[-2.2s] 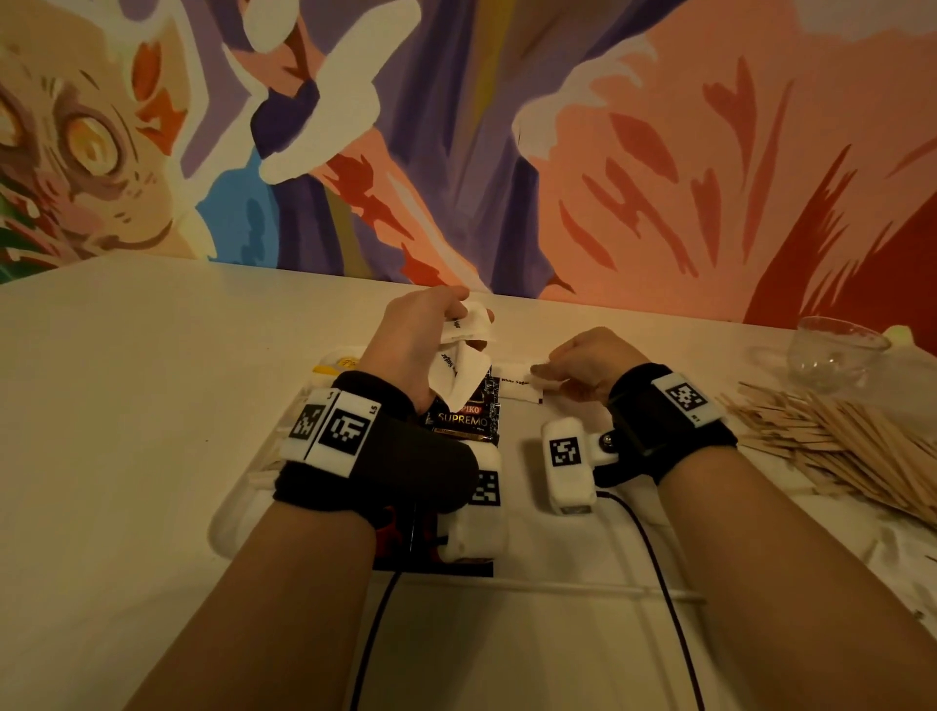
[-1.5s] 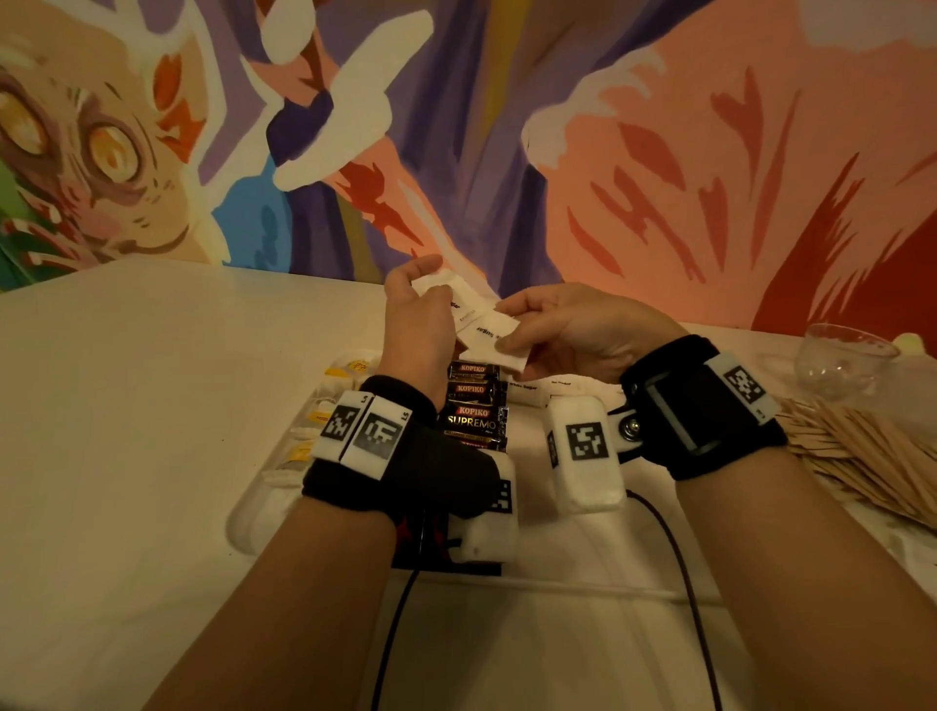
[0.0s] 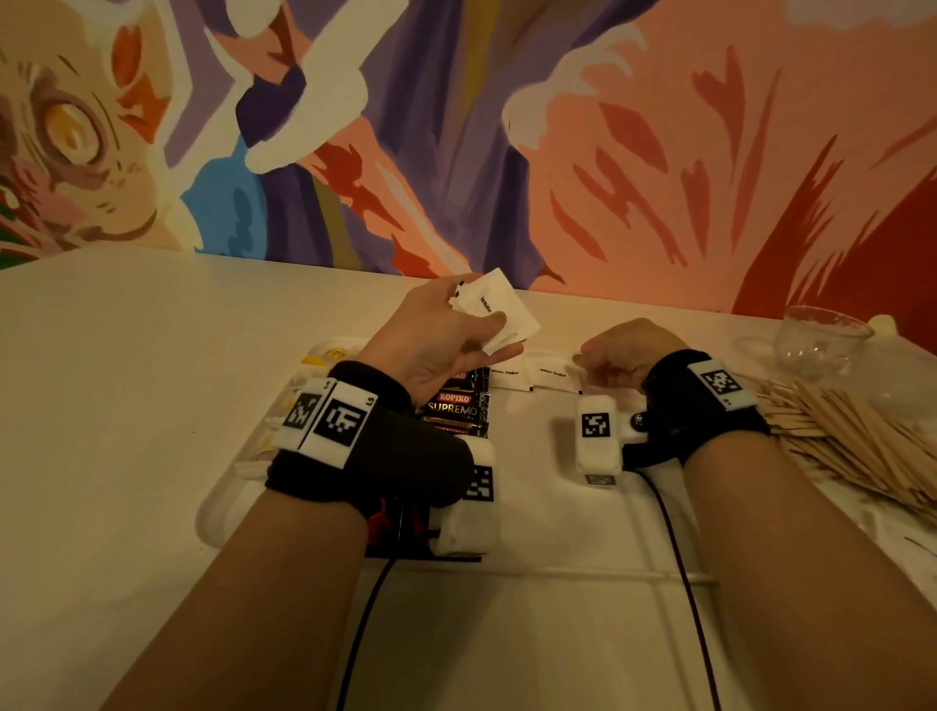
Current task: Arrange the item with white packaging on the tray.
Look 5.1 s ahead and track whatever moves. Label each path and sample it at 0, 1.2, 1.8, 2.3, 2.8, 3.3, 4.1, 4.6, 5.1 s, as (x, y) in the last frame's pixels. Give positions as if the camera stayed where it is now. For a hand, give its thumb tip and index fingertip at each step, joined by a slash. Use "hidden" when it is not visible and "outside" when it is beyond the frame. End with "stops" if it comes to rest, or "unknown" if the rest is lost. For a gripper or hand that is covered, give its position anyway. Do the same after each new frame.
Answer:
white sugar packet: (502, 311) (522, 376) (508, 385) (508, 385) (508, 385) (508, 385) (508, 385) (508, 385) hidden
white sugar packet: (467, 299) (454, 299) (488, 300) (509, 294) (519, 310) (550, 384) hidden hidden hidden
left hand: (506, 323)/(500, 285) (458, 291)/(477, 275) (488, 310)/(482, 284) (501, 303)/(482, 283) (505, 296)/(503, 272) (479, 299)/(489, 286) (875, 467)/(898, 475) outside/(796, 570) (862, 663)/(822, 590)
right hand: (579, 370)/(580, 367) (548, 378)/(528, 365) (520, 277)/(513, 301) (508, 316)/(514, 287) (530, 315)/(538, 309) (579, 378)/(576, 371) (843, 402)/(809, 404) (918, 624)/(856, 557) (892, 670)/(804, 553)

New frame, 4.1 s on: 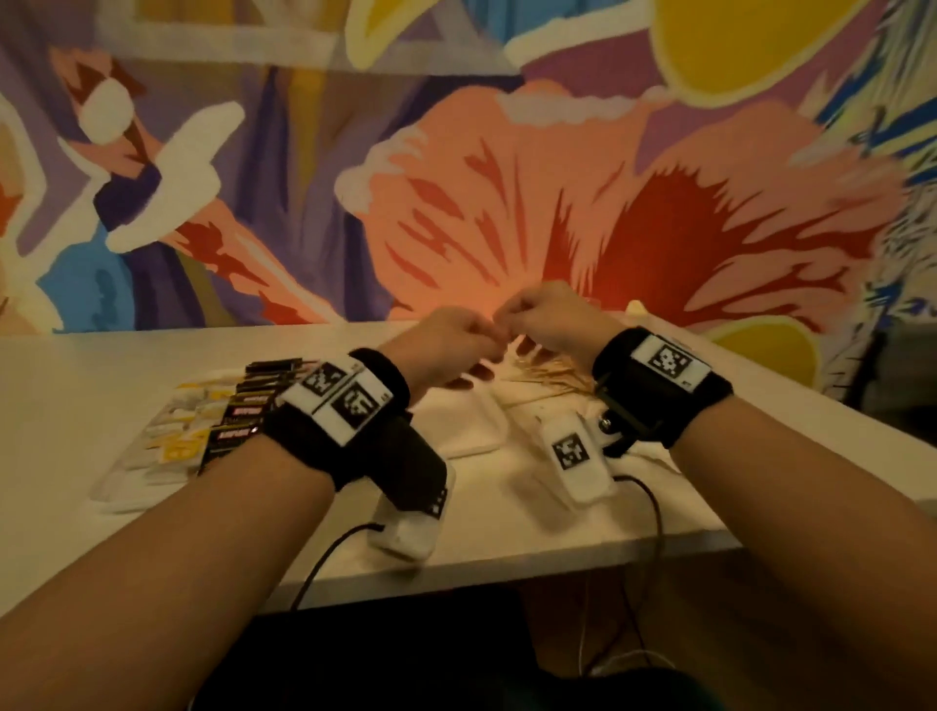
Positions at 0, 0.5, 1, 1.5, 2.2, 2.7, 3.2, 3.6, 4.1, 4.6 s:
small bunch of white sugar packets: hidden (565, 440) (560, 437) (562, 415) (421, 291) (279, 299) (265, 320) (250, 313) (252, 323) (257, 314)
white sugar packet: hidden hidden hidden hidden hidden (300, 295) (314, 331) (285, 321) (360, 368) (349, 383)
left hand: (507, 343)/(516, 343) (576, 484)/(534, 438) (554, 466)/(541, 440) (550, 439)/(540, 428) (433, 288)/(441, 286) (294, 284)/(317, 287) (286, 319)/(296, 317) (294, 321)/(291, 313) (256, 318)/(270, 316) (284, 319)/(286, 312)
right hand: (504, 320)/(497, 328) (586, 442)/(566, 422) (574, 468)/(540, 429) (573, 434)/(553, 425) (425, 286)/(403, 268) (310, 297)/(329, 307) (327, 316)/(322, 281) (300, 302)/(298, 301) (385, 353)/(379, 352) (368, 338)/(369, 332)

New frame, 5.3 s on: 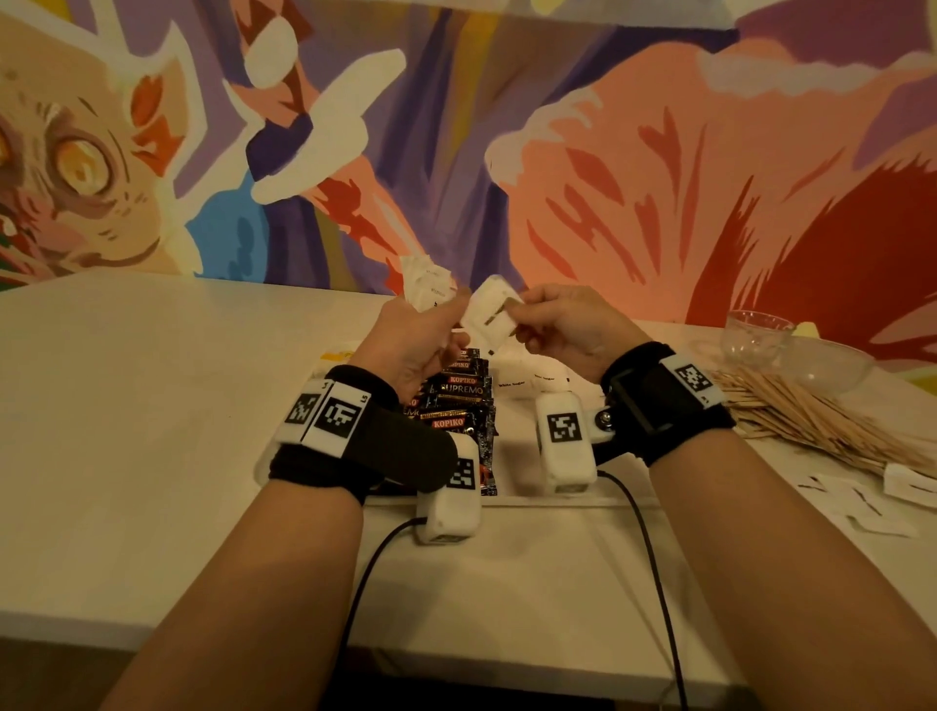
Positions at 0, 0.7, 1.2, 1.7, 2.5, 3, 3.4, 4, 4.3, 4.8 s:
small bunch of white sugar packets: (427, 286) (445, 306) (437, 294) (415, 294) hidden hidden hidden hidden hidden hidden
white sugar packet: (492, 311) (546, 382) (551, 384) hidden hidden hidden hidden hidden hidden hidden
white sugar packet: hidden (471, 321) (487, 334) (526, 370) (514, 392) (514, 392) (514, 392) (514, 392) hidden hidden
white sugar packet: hidden hidden hidden (456, 312) (495, 328) (550, 375) (550, 393) (550, 393) hidden hidden
white sugar packet: hidden hidden hidden hidden (437, 301) (445, 318) (481, 325) (517, 344) (521, 394) (528, 404)
left hand: (469, 290)/(468, 297) (479, 319)/(485, 314) (479, 297)/(478, 306) (443, 295)/(444, 299) (486, 335)/(475, 325) (451, 330)/(477, 327) (490, 345)/(488, 325) (475, 327)/(478, 321) (461, 313)/(468, 306) (573, 303)/(588, 294)
right hand: (501, 316)/(509, 311) (563, 389)/(567, 384) (494, 317)/(494, 304) (552, 374)/(544, 361) (504, 295)/(498, 303) (573, 382)/(569, 376) (565, 345)/(572, 343) (531, 343)/(521, 334) (535, 382)/(530, 373) (579, 324)/(576, 331)

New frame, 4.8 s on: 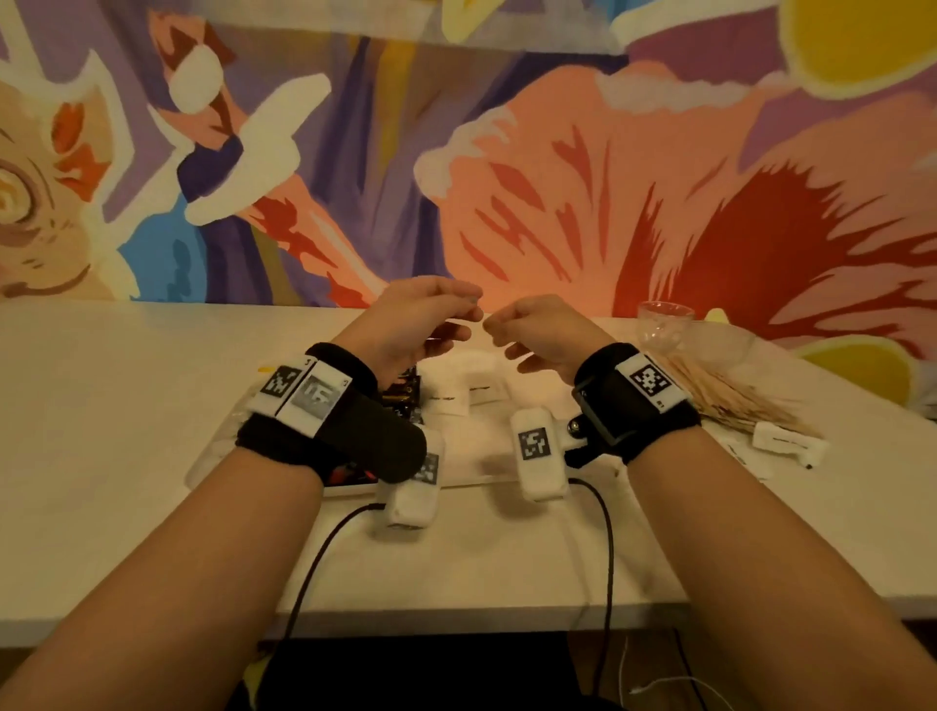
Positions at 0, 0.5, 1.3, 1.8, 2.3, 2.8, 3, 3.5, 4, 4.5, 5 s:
large bunch of white sugar packets: (754, 452) (754, 452) (693, 459) (698, 447) (636, 345) (414, 278) (351, 290) (339, 326) (326, 328) (325, 331) (334, 334)
white sugar packet: hidden hidden hidden hidden hidden hidden hidden hidden (394, 320) (468, 339) (480, 390)
left hand: (471, 302)/(483, 294) (697, 479)/(673, 427) (700, 500)/(637, 439) (689, 492)/(656, 417) (612, 371)/(615, 309) (427, 285)/(442, 282) (363, 278)/(389, 272) (354, 314)/(361, 295) (348, 322)/(345, 306) (347, 325)/(342, 307) (352, 329)/(354, 315)
right hand: (483, 322)/(484, 328) (761, 392)/(757, 392) (697, 476)/(714, 469) (702, 468)/(684, 465) (629, 313)/(610, 311) (409, 306)/(407, 267) (346, 311)/(341, 280) (328, 345)/(352, 325) (401, 342)/(401, 329) (474, 341)/(474, 336) (482, 374)/(503, 383)

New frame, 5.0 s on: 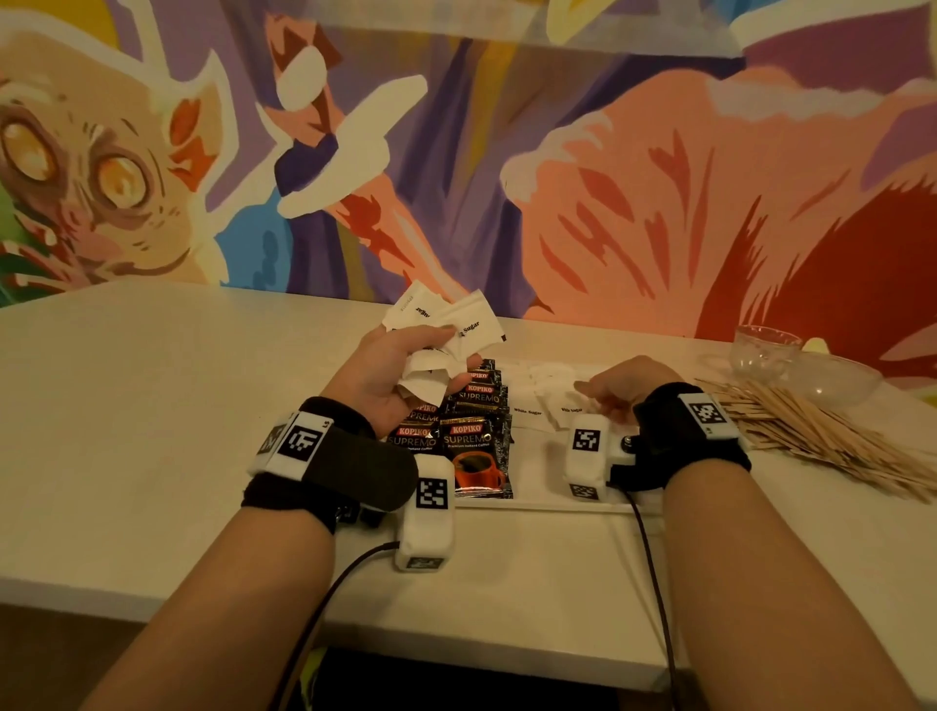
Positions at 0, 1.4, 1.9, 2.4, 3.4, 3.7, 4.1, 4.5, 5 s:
large bunch of white sugar packets: (441, 337) (445, 346) (457, 347) (459, 352) (455, 353) (460, 357) (465, 362) (458, 362) (449, 351)
white sugar packet: hidden hidden (511, 343) (529, 342) (549, 347) (575, 416) (574, 421) hidden hidden
white sugar packet: hidden hidden hidden hidden hidden hidden (493, 353) (507, 383) (508, 382)
left hand: (455, 332)/(454, 318) (472, 332)/(472, 330) (468, 349)/(475, 335) (469, 337)/(473, 331) (464, 342)/(470, 338) (469, 347)/(473, 345) (476, 354)/(481, 349) (492, 370)/(490, 348) (483, 372)/(480, 352)
right hand: (569, 389)/(593, 401) (502, 328)/(509, 341) (524, 352)/(519, 333) (533, 341)/(515, 311) (579, 355)/(568, 338) (607, 410)/(588, 407) (605, 387)/(596, 379) (490, 359)/(483, 340) (514, 379)/(517, 364)

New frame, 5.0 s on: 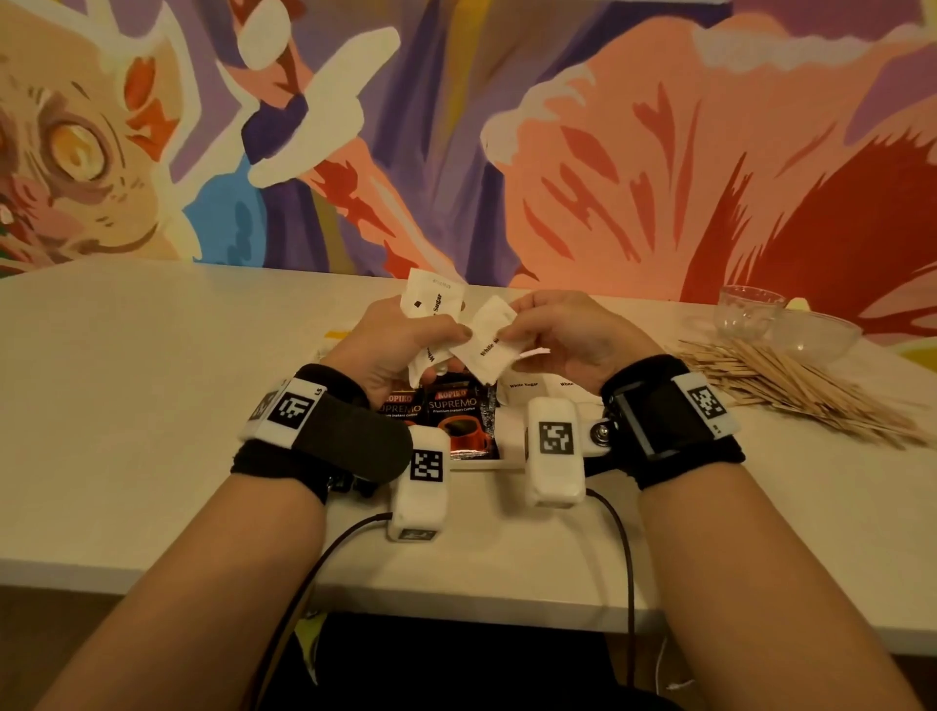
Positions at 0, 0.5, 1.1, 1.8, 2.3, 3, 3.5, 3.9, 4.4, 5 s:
large bunch of white sugar packets: (430, 315) (437, 351) (458, 330) (443, 313) (443, 340) (449, 344) (465, 344) (449, 334) (437, 330) (449, 342)
white sugar packet: (490, 340) (536, 377) (526, 396) (526, 396) (526, 396) (526, 396) (526, 396) (526, 396) (526, 396) hidden
white sugar packet: hidden hidden hidden (480, 339) (526, 333) (568, 338) (574, 399) (574, 399) (574, 399) hidden
white sugar packet: hidden hidden hidden hidden hidden hidden hidden (480, 335) (493, 332) (543, 391)
left hand: (466, 335)/(463, 316) (458, 296)/(464, 326) (469, 346)/(486, 306) (468, 305)/(471, 290) (474, 330)/(489, 294) (470, 303)/(494, 305) (485, 331)/(504, 317) (485, 332)/(482, 304) (477, 330)/(474, 300) (452, 322)/(472, 299)
right hand: (498, 341)/(500, 325) (559, 374)/(560, 367) (544, 377)/(551, 381) (499, 348)/(507, 340) (513, 308)/(512, 275) (578, 331)/(567, 325) (595, 366)/(594, 361) (493, 319)/(490, 319) (508, 347)/(500, 321) (563, 390)/(555, 372)

